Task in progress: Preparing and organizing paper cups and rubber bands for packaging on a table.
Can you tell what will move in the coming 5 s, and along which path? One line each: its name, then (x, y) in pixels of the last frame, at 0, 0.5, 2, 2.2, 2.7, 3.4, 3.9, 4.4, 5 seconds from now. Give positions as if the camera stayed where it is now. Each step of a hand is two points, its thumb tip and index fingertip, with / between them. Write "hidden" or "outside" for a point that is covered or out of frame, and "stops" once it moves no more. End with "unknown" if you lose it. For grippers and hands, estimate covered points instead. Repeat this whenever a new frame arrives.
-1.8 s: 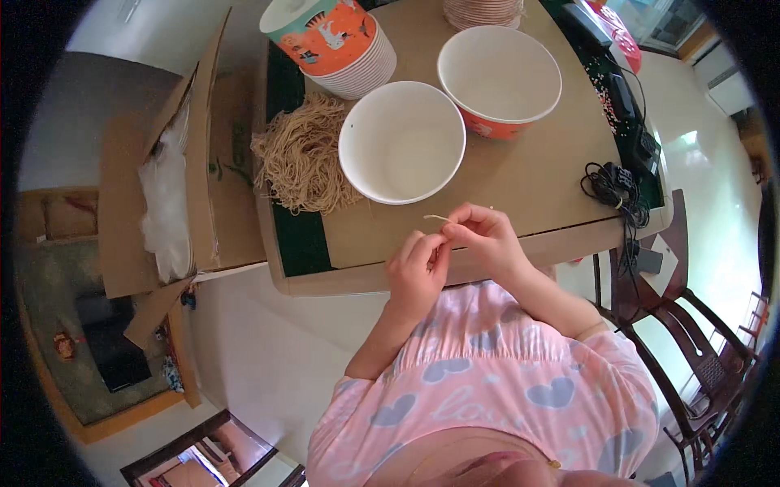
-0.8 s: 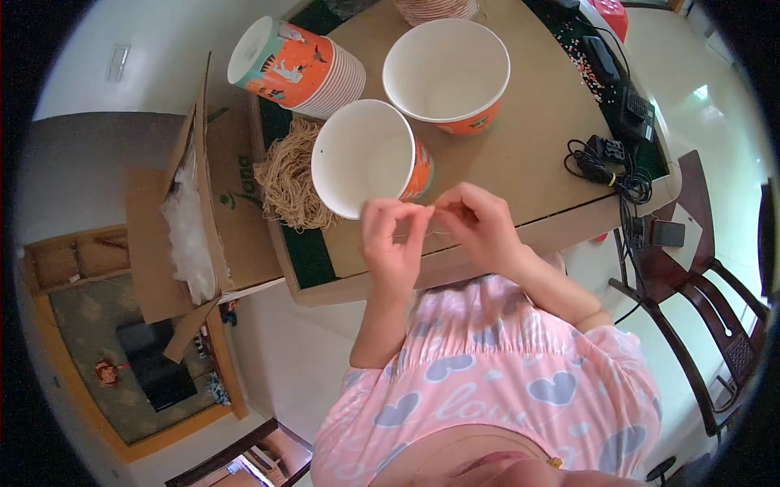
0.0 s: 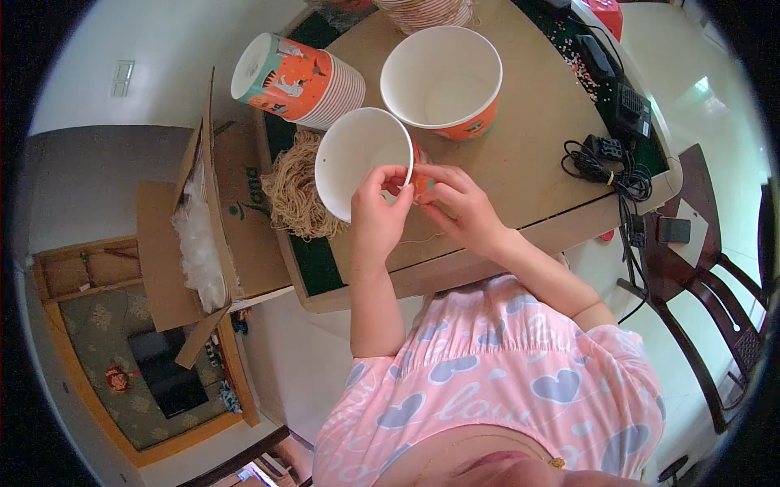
piece of tan twine: (433, 235) (440, 232) (429, 211) (436, 228) (430, 229) (401, 173) (412, 238) (405, 247) (380, 239)
left hand: (409, 187)/(404, 173) (410, 188)/(405, 175) (420, 193)/(410, 195) (394, 171)/(392, 166) (402, 178)/(404, 167) (389, 168)/(390, 169) (382, 178)/(387, 175) (386, 181)/(380, 175) (380, 190)/(374, 193)
right hand: (426, 208)/(430, 201) (432, 183)/(432, 175) (431, 205)/(433, 193) (428, 182)/(433, 173) (424, 176)/(428, 170) (394, 223)/(384, 211) (394, 176)/(393, 165) (397, 168)/(403, 163) (403, 180)/(404, 175)

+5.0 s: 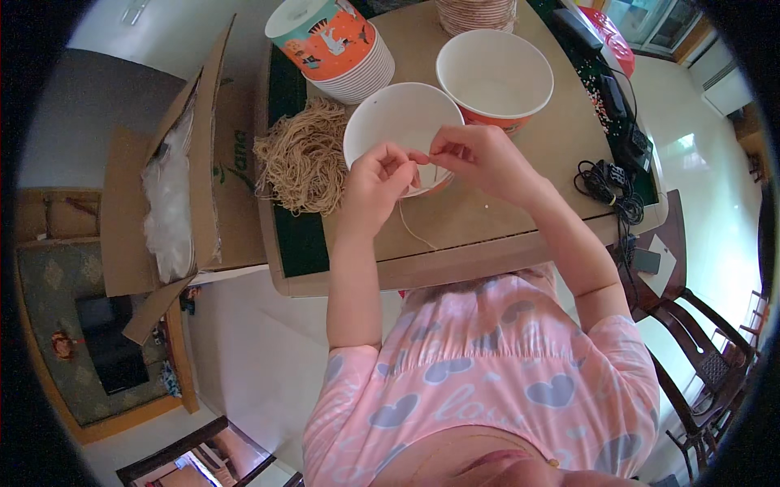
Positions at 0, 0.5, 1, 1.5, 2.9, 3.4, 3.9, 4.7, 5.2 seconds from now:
piece of tan twine: (405, 217) (407, 221) (406, 219) (405, 221) (430, 209) (423, 228) (412, 208) (415, 214) (411, 208)
left hand: (417, 165)/(409, 168) (437, 165)/(431, 164) (435, 162)/(430, 164) (432, 164)/(429, 165) (410, 205)/(423, 205) (429, 193)/(430, 189) (410, 166)/(418, 173) (415, 176)/(420, 175) (409, 172)/(415, 166)
right hand: (440, 161)/(441, 156) (441, 155)/(441, 150) (451, 153)/(433, 133) (446, 150)/(446, 143) (444, 174)/(446, 166) (441, 177)/(444, 172) (428, 179)/(438, 170) (439, 185)/(433, 170) (434, 183)/(439, 178)

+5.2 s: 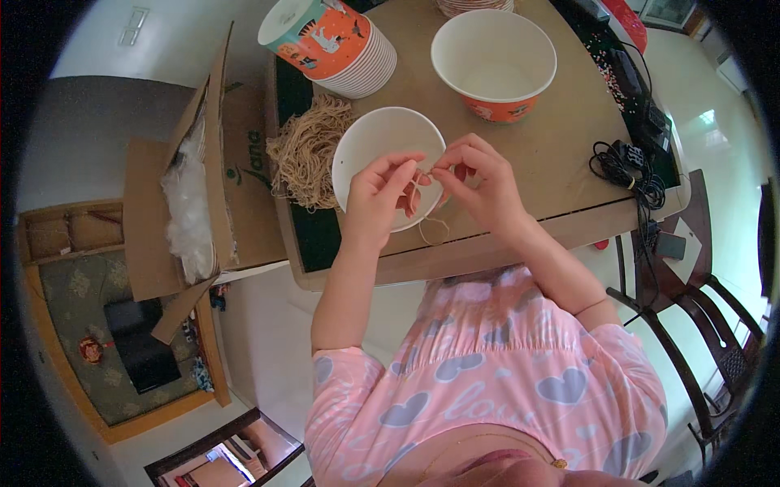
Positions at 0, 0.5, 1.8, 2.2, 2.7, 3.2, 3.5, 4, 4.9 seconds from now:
orange paper cup with white inside: (389, 163) (389, 163) (389, 163) (389, 163) (389, 163) (389, 163) (389, 163) (380, 160) (412, 168)
piece of tan twine: (417, 201) (419, 210) (401, 173) (398, 173) (400, 175) (419, 195) (420, 193) (393, 235) (317, 190)
left hand: (412, 165)/(419, 158) (417, 172)/(415, 170) (399, 173)/(397, 170) (392, 172)/(390, 169) (399, 172)/(397, 168) (424, 194)/(423, 202) (416, 174)/(417, 191) (408, 170)/(417, 195) (335, 198)/(356, 203)
right hand: (439, 175)/(443, 169) (434, 178)/(438, 165) (422, 177)/(428, 171) (422, 178)/(429, 174) (419, 181)/(424, 173) (439, 173)/(441, 163) (445, 181)/(446, 173) (449, 179)/(449, 168) (398, 107)/(384, 100)

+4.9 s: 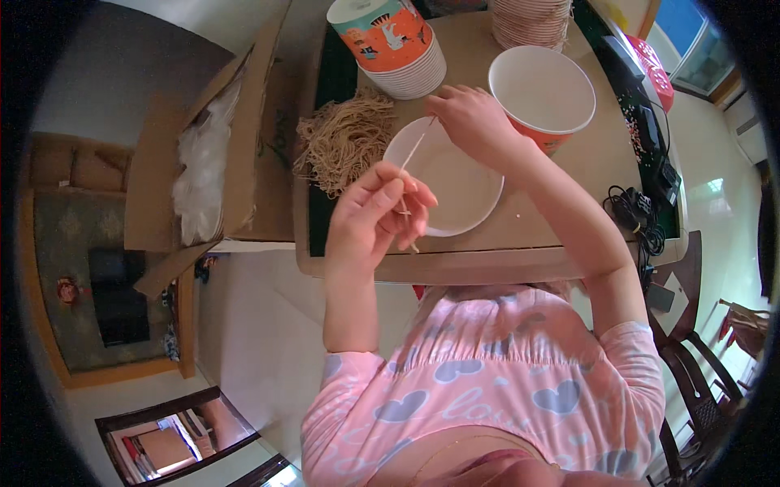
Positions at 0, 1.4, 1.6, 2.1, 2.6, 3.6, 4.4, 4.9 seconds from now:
orange paper cup with white inside: (444, 175) (441, 181) (454, 175) (437, 154) (454, 154) (460, 152) (468, 150) (473, 153)
piece of tan twine: (411, 156) (425, 199) (452, 224) (411, 257) (398, 234) (396, 215) (415, 227) (440, 231)
left hand: (387, 180)/(405, 189) (412, 245)/(421, 242) (434, 245)/(425, 218) (458, 178)/(453, 170) (445, 194)/(454, 166) (442, 188)/(445, 166) (464, 198)/(471, 169) (484, 216)/(493, 192)
right hand: (445, 116)/(434, 107) (572, 200)/(573, 186) (553, 229)/(555, 218) (438, 347)/(426, 341) (471, 197)/(471, 190) (469, 195)/(472, 182) (480, 197)/(479, 190) (498, 203)/(492, 204)

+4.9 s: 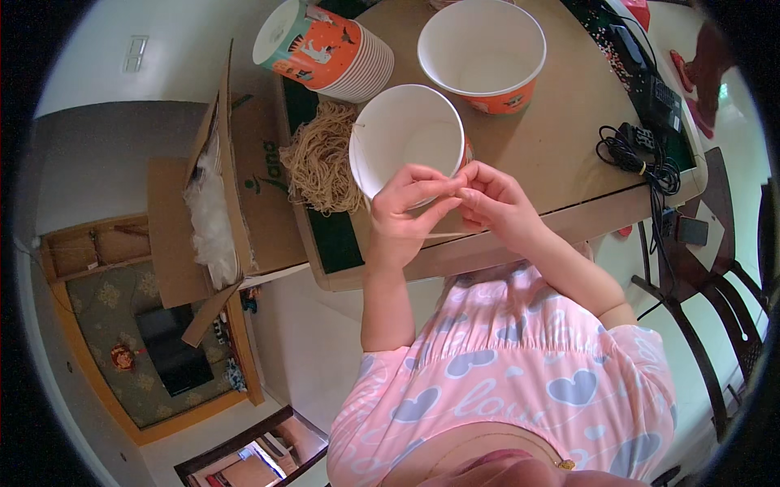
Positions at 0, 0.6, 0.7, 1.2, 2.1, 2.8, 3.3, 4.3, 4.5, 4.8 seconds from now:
orange paper cup with white inside: (408, 146) (408, 146) (408, 146) (408, 153) (406, 158) (398, 171) (406, 172) (407, 169) (403, 169) (368, 170)
piece of tan twine: (408, 235) (402, 230) (401, 230) (395, 222) (394, 220) (407, 198) (397, 201) (400, 204) (391, 206) (386, 202)
left hand: (456, 206)/(455, 178) (450, 184)/(434, 190) (451, 189)/(436, 191) (441, 195)/(441, 180) (439, 201)/(440, 165) (444, 178)/(448, 165) (432, 183)/(438, 165) (440, 181)/(444, 171) (433, 180)/(434, 173) (430, 178)/(432, 161)
right hand: (465, 189)/(460, 191) (455, 196)/(456, 191) (455, 197)/(457, 195) (456, 189)/(462, 184) (460, 173)/(464, 170) (461, 170)/(461, 168) (457, 172)/(457, 173) (455, 176)/(458, 179) (464, 164)/(464, 161) (446, 172)/(446, 162)

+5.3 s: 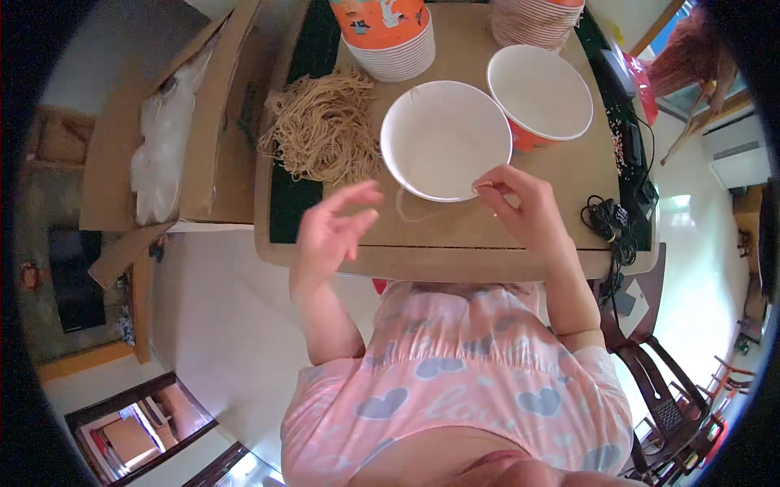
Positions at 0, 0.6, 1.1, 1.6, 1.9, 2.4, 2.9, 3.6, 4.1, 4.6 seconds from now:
orange paper cup with white inside: (446, 141) (446, 141) (446, 141) (446, 141) (446, 141) (446, 141) (446, 141) (429, 160) (430, 162) (436, 161)
piece of tan twine: (414, 219) (485, 180) (490, 174) (483, 178) (480, 181) (412, 204) (460, 201) (454, 193) (453, 177) (462, 186)
left hand: (366, 216)/(365, 186) (473, 187)/(470, 179) (472, 186)/(466, 184) (475, 185)/(469, 180) (471, 183)/(463, 179) (453, 216)/(443, 206) (449, 201)/(454, 196) stops
right hand: (482, 194)/(481, 187) (493, 184)/(494, 172) (510, 166)/(509, 151) (492, 174)/(499, 165) (493, 181)/(501, 178) (464, 194)/(470, 189) (473, 181)/(476, 179) (465, 185)/(470, 180) (486, 187)/(469, 164) (473, 185)/(479, 176)

